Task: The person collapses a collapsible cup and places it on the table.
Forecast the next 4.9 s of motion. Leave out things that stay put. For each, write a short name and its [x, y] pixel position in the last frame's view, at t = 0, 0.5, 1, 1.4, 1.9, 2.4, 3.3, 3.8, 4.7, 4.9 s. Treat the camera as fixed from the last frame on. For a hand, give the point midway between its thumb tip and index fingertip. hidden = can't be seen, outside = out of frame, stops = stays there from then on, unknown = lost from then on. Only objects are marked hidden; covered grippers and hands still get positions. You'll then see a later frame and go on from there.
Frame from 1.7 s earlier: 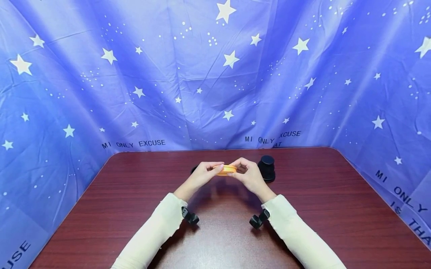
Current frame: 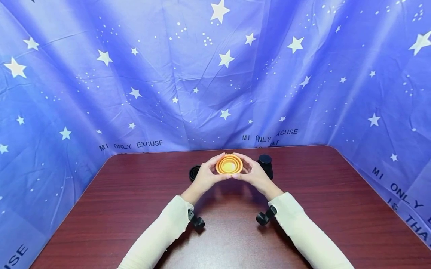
orange collapsible cup: [229, 166] [225, 168] [226, 173] stops
black collapsible cup: [265, 167] [265, 167] [265, 167] [262, 168] [254, 164] [234, 169] [223, 175] [222, 175] [224, 179] [224, 179]
left hand: [231, 165] [227, 168] [230, 173] [229, 174] [223, 168] [220, 167] [222, 168] [220, 168] [223, 168] [223, 170]
right hand: [236, 165] [271, 152] [270, 158] [269, 159] [261, 157] [241, 164] [227, 173] [235, 167] [231, 171] [231, 171]

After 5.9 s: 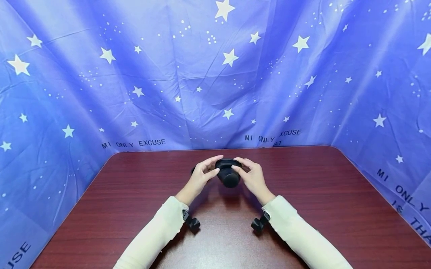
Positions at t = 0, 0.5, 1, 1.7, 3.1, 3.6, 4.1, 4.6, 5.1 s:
right hand: [235, 164] [235, 165] [231, 171] [237, 165] [239, 163] [239, 163] [237, 164] [234, 169] [232, 172]

